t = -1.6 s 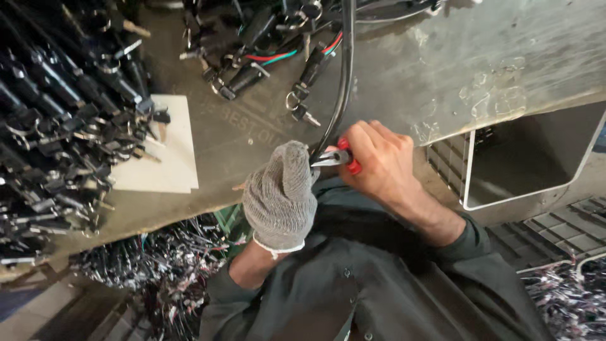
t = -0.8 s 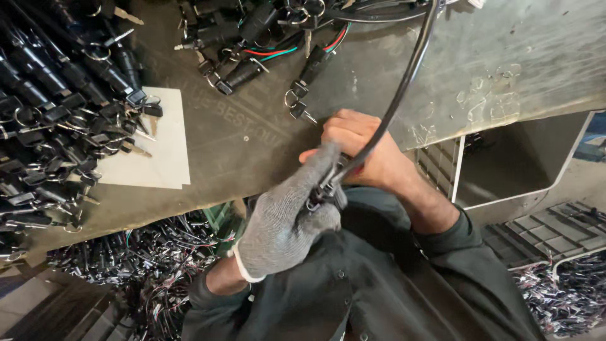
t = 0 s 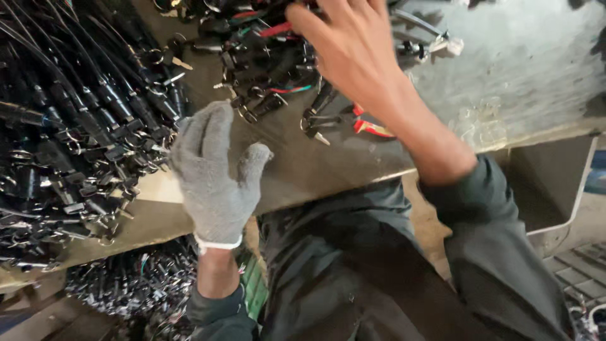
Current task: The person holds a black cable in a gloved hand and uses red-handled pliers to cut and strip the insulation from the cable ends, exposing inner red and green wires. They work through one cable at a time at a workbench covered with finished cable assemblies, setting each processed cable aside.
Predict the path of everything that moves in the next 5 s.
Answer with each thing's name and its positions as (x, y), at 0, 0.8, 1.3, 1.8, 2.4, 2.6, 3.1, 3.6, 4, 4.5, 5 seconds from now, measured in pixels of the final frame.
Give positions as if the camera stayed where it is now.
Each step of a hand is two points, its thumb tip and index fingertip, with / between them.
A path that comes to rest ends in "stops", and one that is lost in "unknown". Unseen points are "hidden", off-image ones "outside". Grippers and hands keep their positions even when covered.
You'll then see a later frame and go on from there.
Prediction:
black cable with key switch: hidden (250, 273) (309, 187) (394, 222) (281, 176) (294, 168) (278, 182) (279, 164) (287, 168) (292, 169) (288, 126)
left hand: (259, 150)/(210, 113) (294, 191)/(300, 178) (251, 197)/(273, 194) (376, 239)/(369, 226) (320, 165)/(307, 153) (306, 177)/(310, 166) (325, 180)/(305, 161) (335, 186)/(311, 140) (335, 204)/(339, 172) (325, 180)/(323, 175) (296, 169)/(298, 152)
right hand: (327, 49)/(315, 38) (271, 271)/(260, 262) (317, 199)/(328, 158) (498, 180)/(533, 183) (328, 171)/(328, 146) (339, 193)/(335, 175) (343, 173)/(333, 152) (339, 179)/(334, 157) (334, 192)/(320, 181) (329, 198)/(312, 171) (350, 142)/(371, 107)

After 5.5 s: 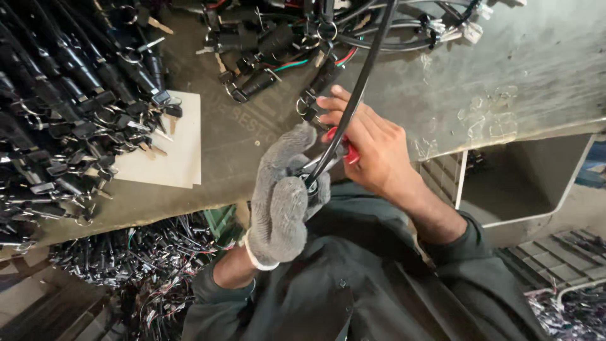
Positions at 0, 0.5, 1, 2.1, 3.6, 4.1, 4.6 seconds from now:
red-handled pliers: (345, 152) (342, 162) (344, 157) (348, 169) (367, 106) stops
black cable with key switch: (337, 138) (345, 142) (332, 139) (367, 163) hidden hidden hidden
black cable with key switch: hidden hidden hidden hidden hidden (361, 121) (346, 155)
left hand: (301, 187)/(298, 140) (304, 178)/(308, 138) (328, 188)/(298, 143) (329, 208)/(336, 154) (296, 131)/(285, 96) (340, 180)/(341, 147) (315, 170)/(323, 156)
right hand: (340, 140)/(337, 125) (310, 161)/(341, 147) (332, 152)/(346, 141) (303, 161)/(337, 150) unknown

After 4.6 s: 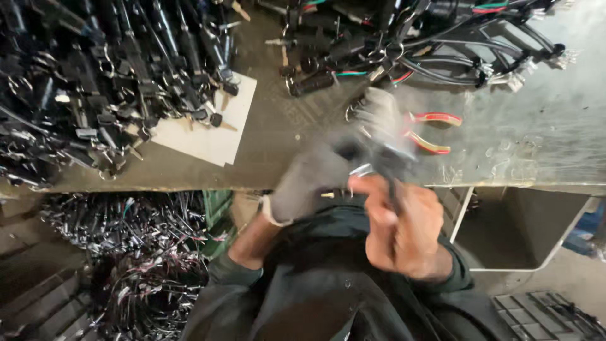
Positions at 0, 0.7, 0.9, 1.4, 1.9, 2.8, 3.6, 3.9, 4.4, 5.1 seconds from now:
red-handled pliers: (413, 129) (413, 129) (413, 129) (413, 129) (413, 129) (413, 129) (413, 129) (413, 129) (424, 142) (363, 173)
black cable with key switch: (379, 166) (305, 157) (374, 197) (329, 152) (297, 174) (297, 163) (304, 159) (328, 114) (379, 152) (370, 158)
left hand: (342, 175)/(351, 164) (340, 178)/(357, 162) (417, 259)/(423, 239) (336, 161)/(351, 147) (340, 181)/(330, 171) (339, 175)/(332, 150) (344, 188)/(347, 184) (339, 160)/(344, 138) (337, 176)/(348, 164) (330, 189)/(334, 152)
right hand: (359, 203)/(347, 190) (376, 205)/(379, 172) (472, 265)/(442, 269) (463, 160)/(468, 121) (358, 174)/(355, 151) (353, 172)/(345, 161) (342, 197)/(325, 195) (351, 163)/(358, 142) (387, 159)/(412, 132) (336, 169)/(363, 157)

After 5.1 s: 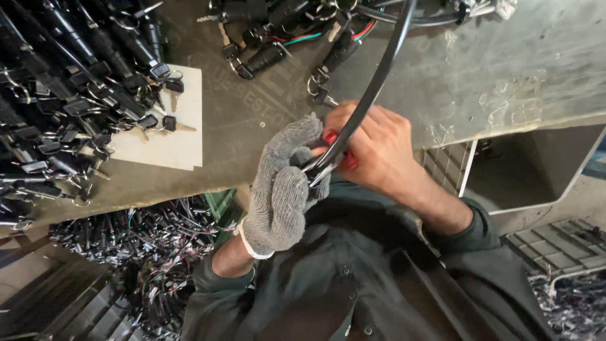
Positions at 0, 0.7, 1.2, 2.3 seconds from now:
red-handled pliers: (339, 153) (344, 158) (341, 160) (365, 96)
left hand: (305, 178)/(304, 134) (330, 180)/(300, 139) (299, 154)/(294, 134) (138, 130)/(70, 93)
right hand: (313, 151)/(338, 133) (326, 152)/(337, 129) (329, 162)/(338, 135) (335, 119)/(362, 62)

